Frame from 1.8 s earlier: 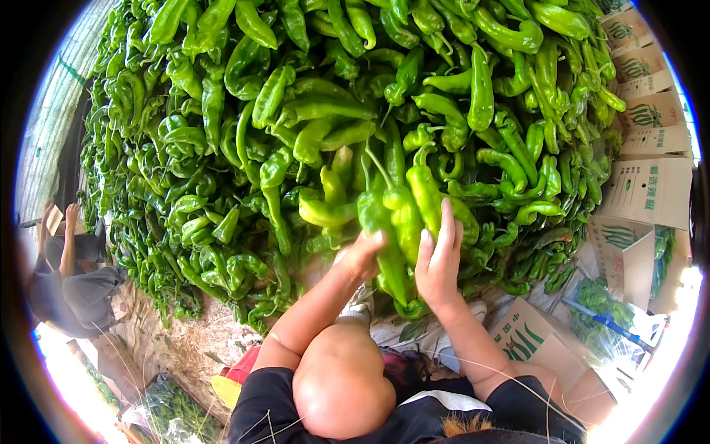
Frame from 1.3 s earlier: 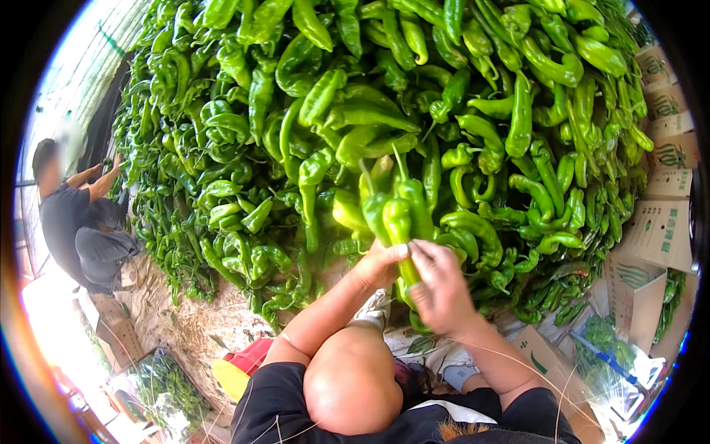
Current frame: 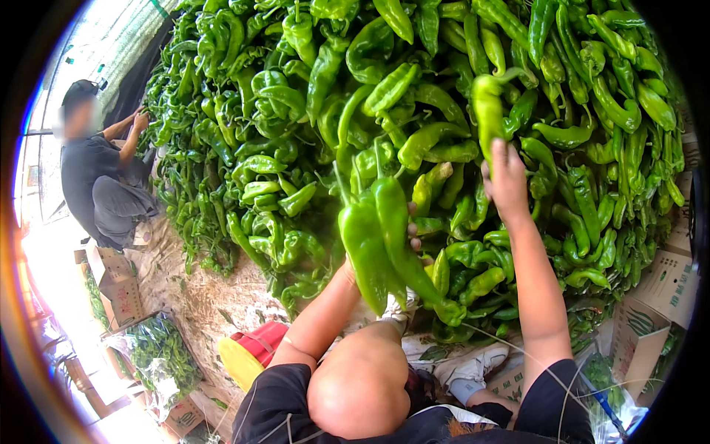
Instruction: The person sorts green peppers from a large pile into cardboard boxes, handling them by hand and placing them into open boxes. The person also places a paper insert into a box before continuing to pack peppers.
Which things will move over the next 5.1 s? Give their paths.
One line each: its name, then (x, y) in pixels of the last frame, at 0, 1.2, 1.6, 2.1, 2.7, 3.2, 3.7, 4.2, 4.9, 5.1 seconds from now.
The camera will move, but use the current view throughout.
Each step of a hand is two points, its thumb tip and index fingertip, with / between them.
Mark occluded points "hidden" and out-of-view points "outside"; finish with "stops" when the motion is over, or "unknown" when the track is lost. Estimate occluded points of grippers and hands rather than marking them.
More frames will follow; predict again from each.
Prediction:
bunch of green peppers: (375, 239) (420, 244) (417, 246) (420, 247) (440, 251) (483, 261) hidden outside (506, 373) (507, 374)
left hand: (368, 211)/(412, 202) (406, 253)/(442, 229) (406, 257)/(437, 225) (409, 255)/(441, 232) (431, 258)/(454, 239) (482, 285)/(497, 247) unknown
right hand: (490, 145)/(483, 143) (529, 238)/(527, 222) (513, 245)/(527, 224) (515, 256)/(515, 238) (478, 279)/(480, 254) (460, 310)/(532, 243) unknown

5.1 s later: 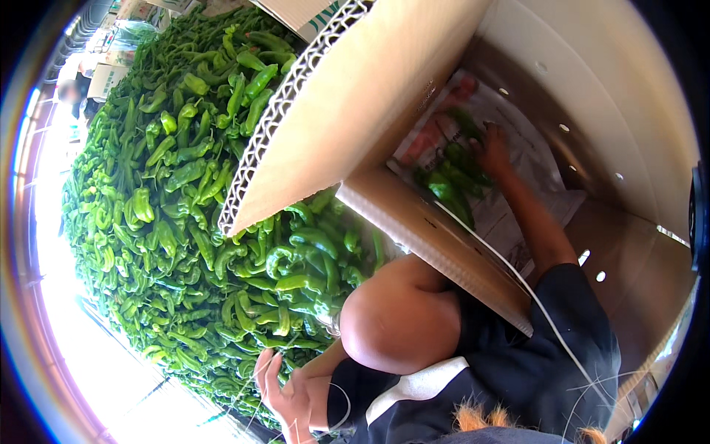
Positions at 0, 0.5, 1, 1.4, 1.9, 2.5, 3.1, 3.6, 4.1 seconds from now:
bunch of green peppers: (453, 172) (451, 166) (439, 172) (436, 180) (445, 163) hidden hidden hidden hidden
bunch of green peppers: hidden hidden hidden hidden hidden hidden hidden (234, 221) (259, 308)
left hand: (292, 374)/(278, 358) (307, 400)/(296, 395) (306, 394)/(296, 390) (305, 393)/(296, 389) (304, 392)/(295, 388) (310, 396)/(300, 392) (256, 296)/(256, 290) (260, 243)/(262, 227) (244, 307)/(250, 299)
right hand: (470, 149)/(482, 123) (449, 200)/(454, 156) (452, 170)/(447, 146) (422, 167)/(429, 137) (430, 172)/(435, 150) (469, 131)/(477, 110) (569, 229)/(536, 78) (247, 216)/(228, 207) (208, 234)/(210, 212)

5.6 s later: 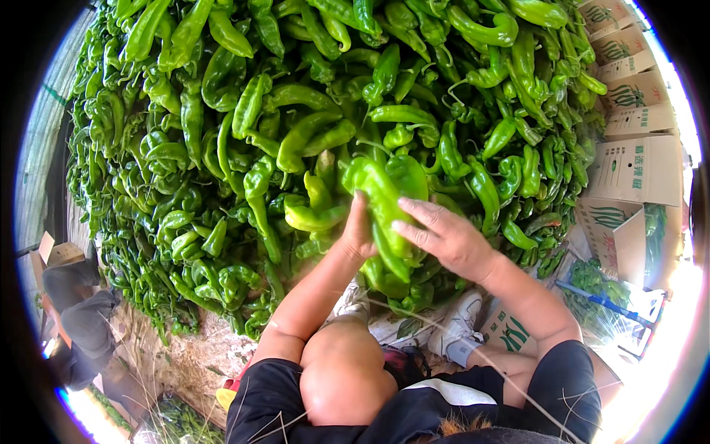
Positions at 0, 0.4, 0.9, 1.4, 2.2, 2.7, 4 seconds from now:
bunch of green peppers: (386, 205) (374, 207) (368, 193) (385, 206) (562, 422) (516, 325) hidden
left hand: (355, 187)/(403, 182) (368, 224)/(382, 191) (384, 203)/(369, 171) (372, 208)/(393, 184) (453, 331)/(451, 292) unknown
right hand: (422, 239)/(401, 225) (487, 199)/(501, 176) (531, 205)/(530, 181) (394, 253)/(426, 179) (529, 430)/(546, 418) (508, 332)/(528, 329) (514, 391)/(523, 370)

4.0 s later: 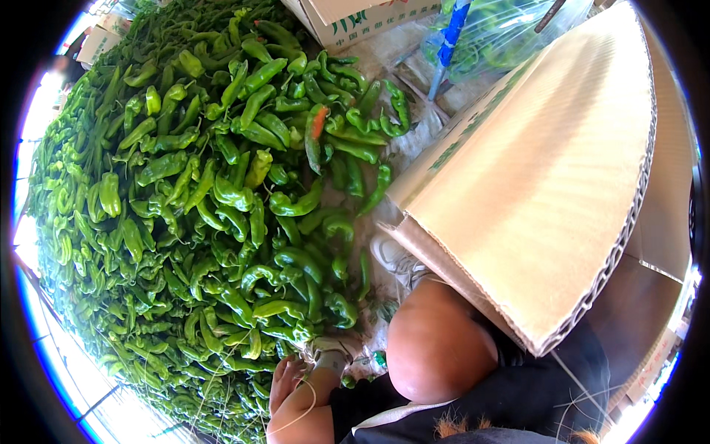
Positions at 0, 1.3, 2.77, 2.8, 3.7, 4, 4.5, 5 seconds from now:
bunch of green peppers: hidden hidden hidden hidden (240, 343) (219, 364) (239, 357) (249, 362)
right hand: (427, 339)/(404, 312) (457, 196)/(460, 176) (188, 288)/(185, 281) (181, 286)/(179, 281) (224, 323)/(234, 327) (201, 282)/(202, 277) (221, 288)/(214, 270) (219, 302)/(212, 287)

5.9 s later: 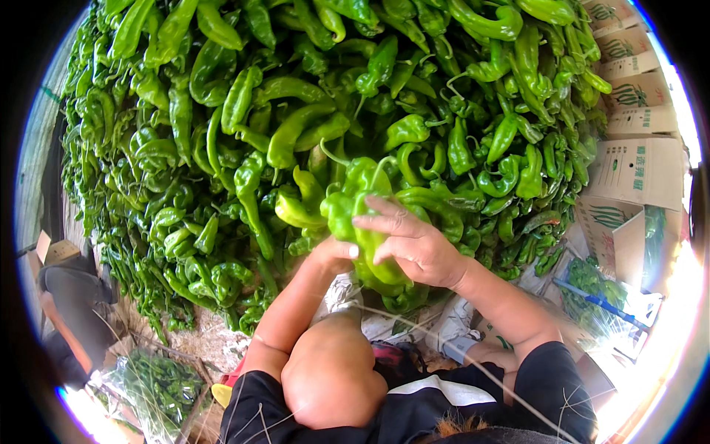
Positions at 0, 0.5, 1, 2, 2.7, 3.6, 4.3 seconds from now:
bunch of green peppers: (364, 216) (364, 213) (355, 214) (493, 237) (552, 402) (506, 312) hidden
long light green pepper: hidden hidden hidden hidden (556, 419) (519, 334) hidden
left hand: (352, 251)/(378, 207) (344, 236)/(382, 189) (331, 235)/(374, 186) (489, 297)/(510, 226) outside/(548, 378) (462, 389)/(470, 345) (451, 383)/(447, 349)
right hand: (392, 246)/(380, 251) (484, 174)/(489, 149) (501, 158)/(490, 133) (482, 345)/(563, 239) (527, 408)/(548, 402) (492, 329)/(508, 324) (513, 310)/(528, 313)

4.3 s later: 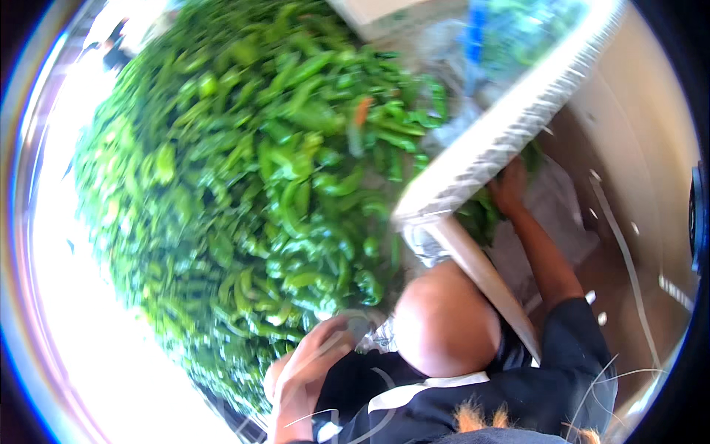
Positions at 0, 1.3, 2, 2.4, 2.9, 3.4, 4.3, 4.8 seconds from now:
long light green pepper: hidden (508, 172) (507, 185) (578, 214) (649, 237) (610, 282) (511, 175) hidden
left hand: (351, 347)/(345, 320) (308, 348)/(303, 317) (303, 344)/(298, 317) (320, 326)/(311, 294) (338, 324)/(331, 296) (480, 378)/(480, 356) (256, 307)/(257, 298) (293, 311)/(288, 293)
right hand: (487, 171)/(507, 150) (563, 184)/(565, 181) (513, 215)/(516, 215) (575, 245)/(566, 239) (611, 266)/(609, 266) (509, 373)/(507, 347) (523, 225)/(533, 204) (510, 211)/(514, 194)

